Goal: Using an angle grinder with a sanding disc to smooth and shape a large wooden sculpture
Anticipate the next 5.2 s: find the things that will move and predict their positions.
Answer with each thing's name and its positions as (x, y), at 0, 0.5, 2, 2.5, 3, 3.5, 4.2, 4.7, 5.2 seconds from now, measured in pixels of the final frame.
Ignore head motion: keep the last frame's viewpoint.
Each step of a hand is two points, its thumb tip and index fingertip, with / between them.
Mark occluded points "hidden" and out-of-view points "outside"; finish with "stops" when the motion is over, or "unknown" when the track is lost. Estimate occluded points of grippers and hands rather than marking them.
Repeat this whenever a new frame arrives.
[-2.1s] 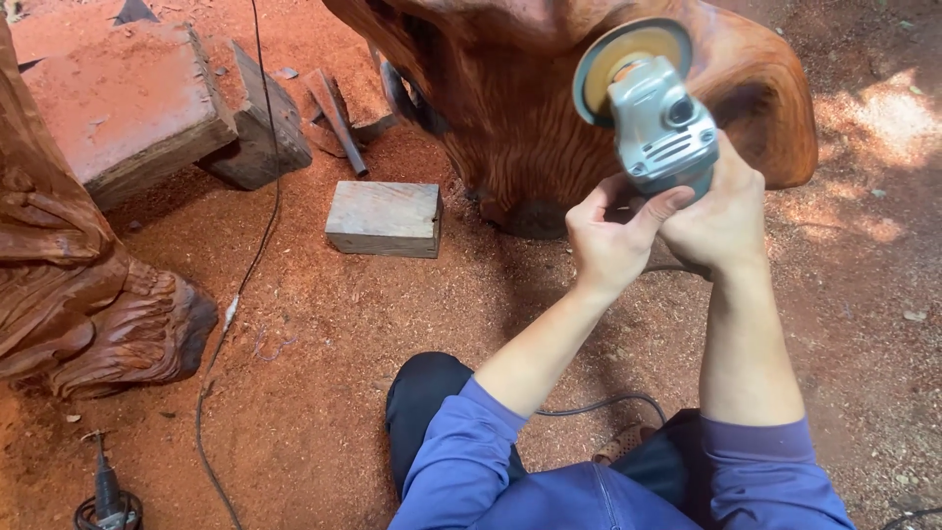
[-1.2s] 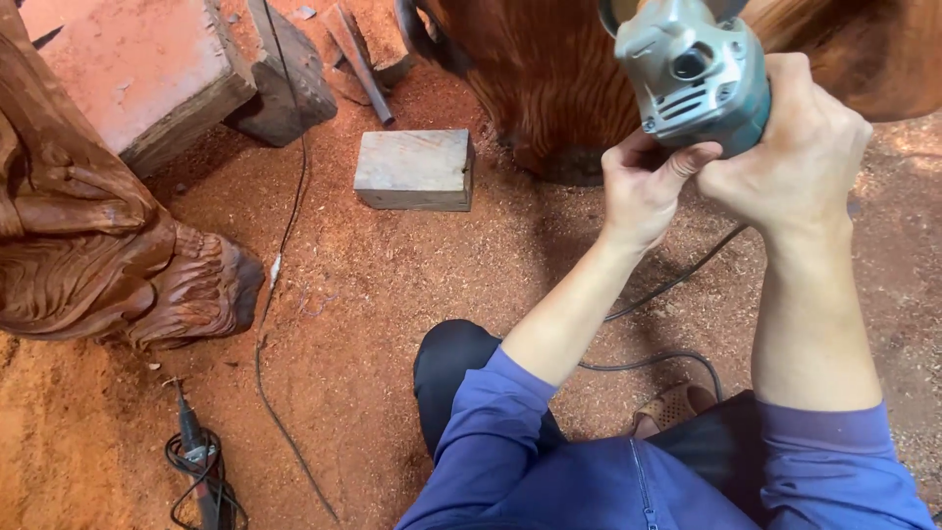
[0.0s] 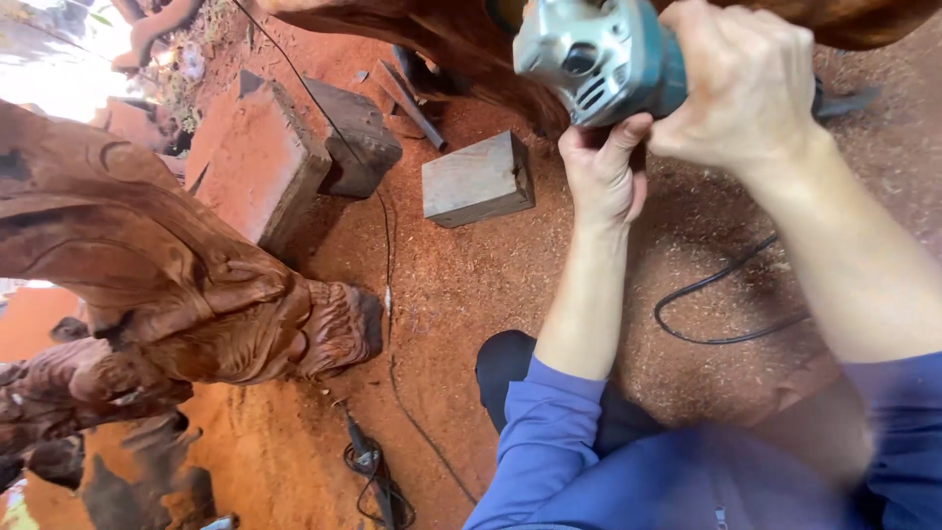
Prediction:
teal and silver angle grinder: (596, 59) (583, 51) (561, 77) (561, 78) (553, 87) (543, 80) (541, 93) (552, 85) (555, 76)
left hand: (641, 124)/(623, 94) (654, 115)/(630, 101) (628, 122)/(599, 118) (609, 126)/(586, 117) (598, 136)/(571, 117) (579, 123)/(564, 118) (581, 131)/(561, 118) (606, 134)/(571, 117) (619, 135)/(565, 113)
right hand: (612, 80)/(669, 14) (641, 113)/(636, 12) (610, 135)/(636, 72) (602, 135)/(624, 76) (567, 143)/(598, 80) (579, 136)/(600, 90) (583, 142)/(595, 93) (584, 141)/(594, 92) (544, 147)/(572, 98)

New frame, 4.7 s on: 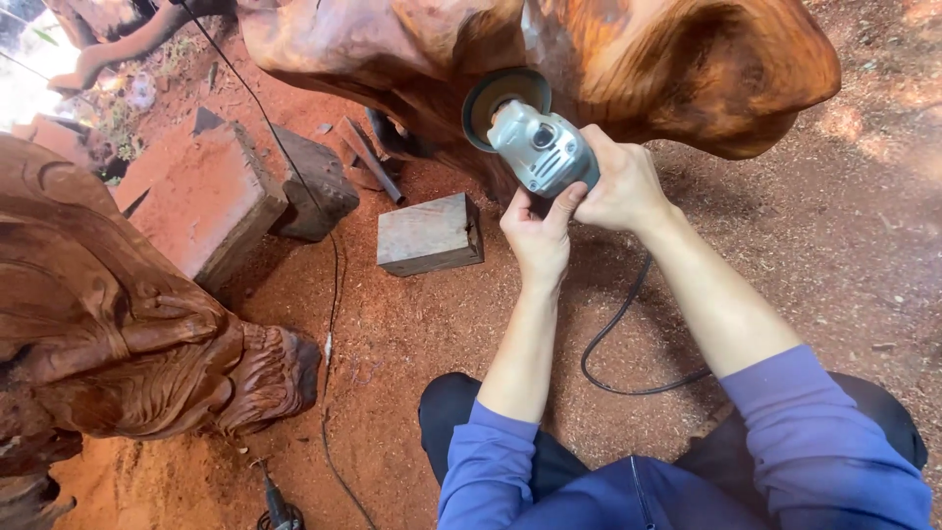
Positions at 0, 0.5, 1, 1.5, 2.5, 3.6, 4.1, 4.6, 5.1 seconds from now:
teal and silver angle grinder: (542, 144) (547, 136) (530, 154) (530, 155) (517, 155) (543, 150) (559, 151) (591, 163) (544, 163)
left hand: (588, 188)/(558, 172) (601, 188)/(555, 167) (581, 188)/(548, 178) (576, 196)/(548, 186) (556, 190)/(537, 176) (580, 200)/(560, 178) (596, 203)/(585, 176) (609, 197)/(590, 164) (559, 191)/(557, 172)
right hand: (567, 194)/(577, 153) (535, 194)/(561, 155) (550, 203)/(557, 165) (552, 204)/(559, 165) (549, 198)/(563, 162) (544, 181)/(569, 143) (556, 177)/(590, 135) (573, 165)/(588, 131) (543, 166)/(549, 130)

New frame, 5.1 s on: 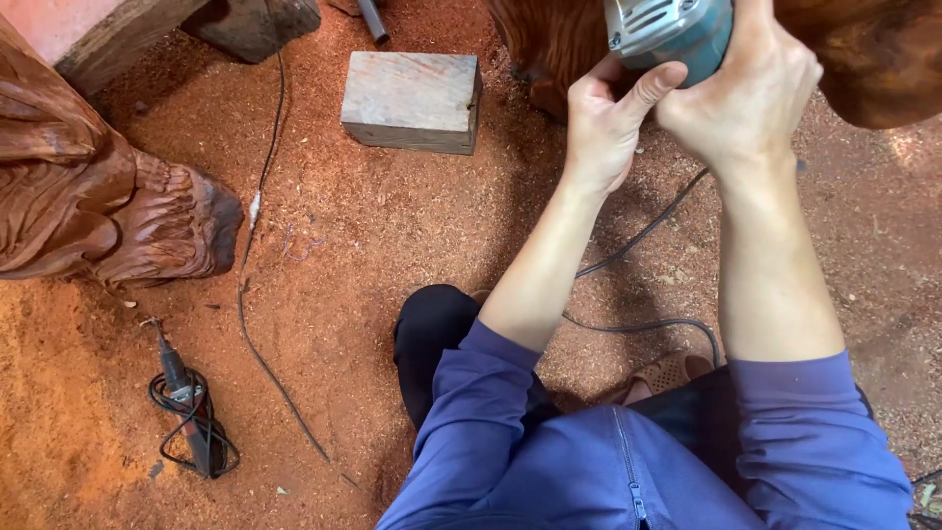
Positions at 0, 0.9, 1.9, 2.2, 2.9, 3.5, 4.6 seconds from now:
teal and silver angle grinder: (670, 29) (640, 10) (643, 5) outside outside outside (637, 1)
left hand: (674, 81)/(669, 51) (649, 72)/(648, 42) (648, 81)/(647, 51) (646, 74)/(637, 31) (642, 76)/(633, 30) (634, 53)/(632, 32) (651, 90)/(643, 56)
right hand: (666, 34)/outside (609, 18)/outside (632, 34)/(691, 13) (625, 38)/(687, 5) (629, 49)/(675, 7) (638, 38)/outside (633, 56)/(695, 11)

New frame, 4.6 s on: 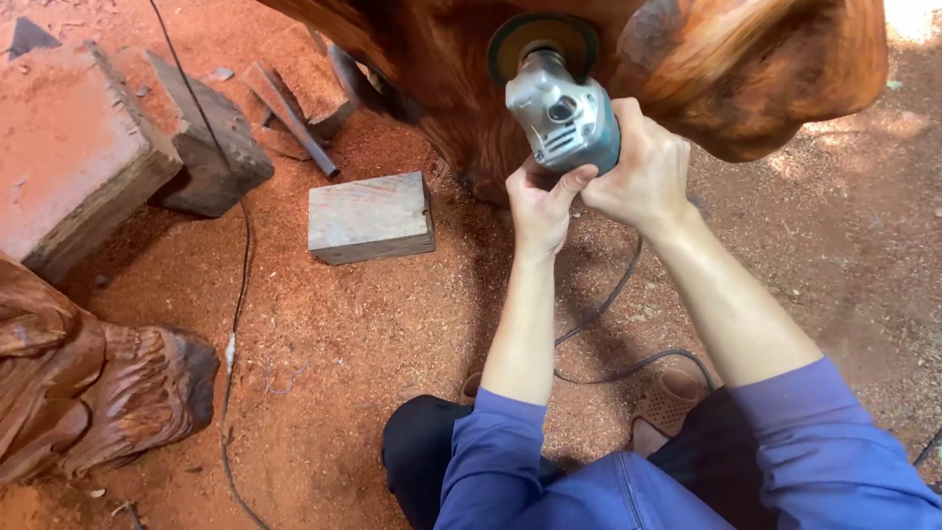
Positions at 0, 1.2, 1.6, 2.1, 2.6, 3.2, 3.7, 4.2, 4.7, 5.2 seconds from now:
teal and silver angle grinder: (562, 113) (565, 104) (581, 110) (558, 101) (588, 104) (613, 101) (690, 78) (699, 64) (641, 152) (607, 190)
left hand: (591, 173)/(577, 149) (593, 162)/(584, 141) (599, 176)/(592, 149) (588, 158)/(577, 137) (624, 165)/(607, 146) (654, 169)/(626, 140) (714, 174)/(679, 132) (724, 166)/(681, 130) (615, 266)/(585, 212) (592, 307)/(544, 267)
right hand: (570, 151)/(607, 114) (584, 138)/(616, 105) (590, 145)/(642, 97) (580, 149)/(608, 108) (610, 155)/(632, 109) (618, 138)/(658, 94) (661, 132)/(728, 88) (661, 147)/(720, 107) (590, 238)/(648, 178) (672, 211)/(623, 144)

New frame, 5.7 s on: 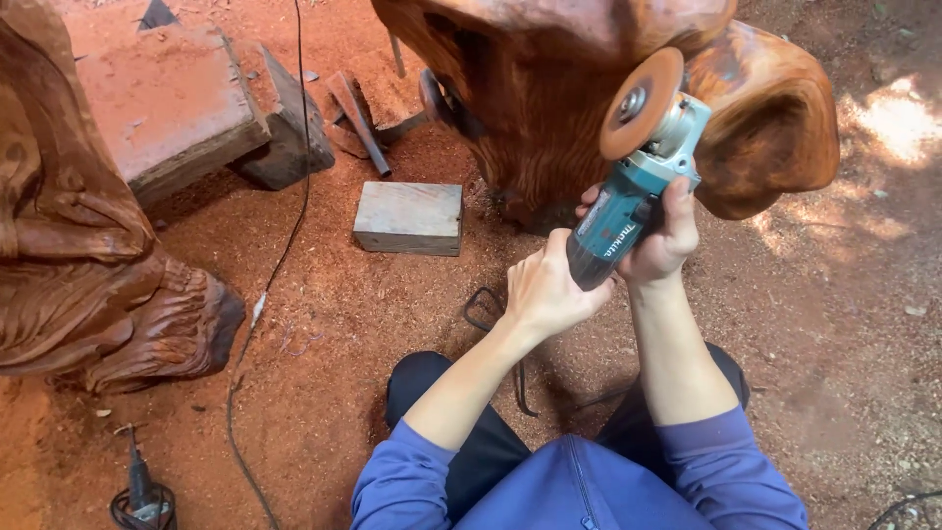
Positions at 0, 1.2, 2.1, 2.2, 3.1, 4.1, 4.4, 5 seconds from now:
teal and silver angle grinder: (636, 180) (574, 188) (604, 132) (585, 134) (552, 127) (551, 134) (538, 124) (574, 137)
left hand: (610, 282)/(573, 251) (558, 281)/(522, 251) (634, 196)/(616, 176) (607, 193)/(600, 180) (597, 174)/(577, 155) (596, 176)/(573, 151) (586, 170)/(560, 151) (607, 177)/(595, 179)
right hand: (700, 179)/(640, 147) (620, 175)/(571, 152) (586, 202)/(630, 167) (586, 199)/(620, 161) (577, 175)/(595, 141) (575, 166)/(591, 126) (566, 170)/(578, 140) (584, 186)/(605, 159)

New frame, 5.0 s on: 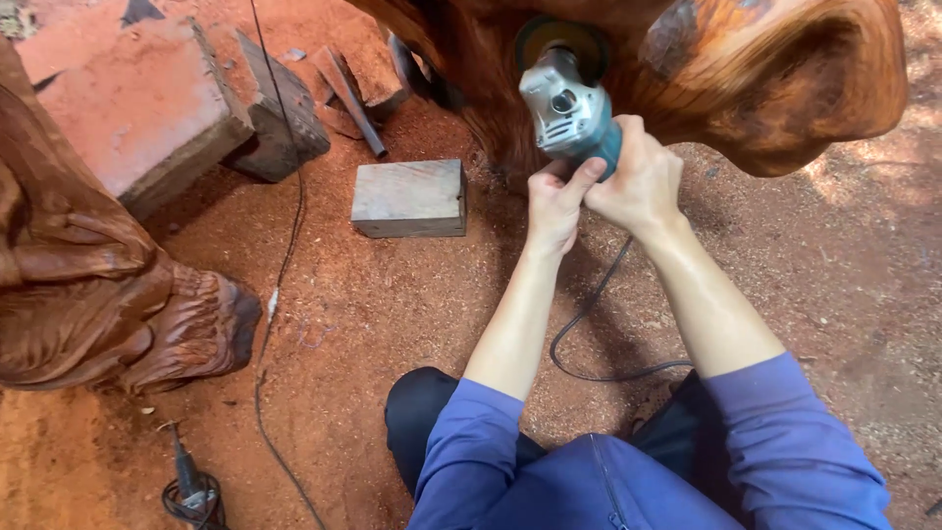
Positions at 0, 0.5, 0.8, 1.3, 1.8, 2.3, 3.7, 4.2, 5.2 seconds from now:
teal and silver angle grinder: (570, 109) (617, 112) (640, 121) (620, 120) (619, 113) (625, 112) (601, 118) (586, 114) (569, 93)
left hand: (610, 157)/(597, 159) (641, 162)/(645, 153) (667, 173)/(657, 150) (657, 167)/(643, 144) (663, 185)/(636, 137) (676, 186)/(635, 135) (631, 179)/(620, 153) (626, 164)/(623, 158) (592, 168)/(599, 159)
right hand: (586, 165)/(611, 130) (627, 139)/(664, 113) (644, 151)/(681, 117) (636, 151)/(669, 113) (647, 149)/(689, 106) (659, 161)/(699, 104) (626, 149)/(668, 118) (611, 165)/(646, 123) (586, 160)/(632, 136)

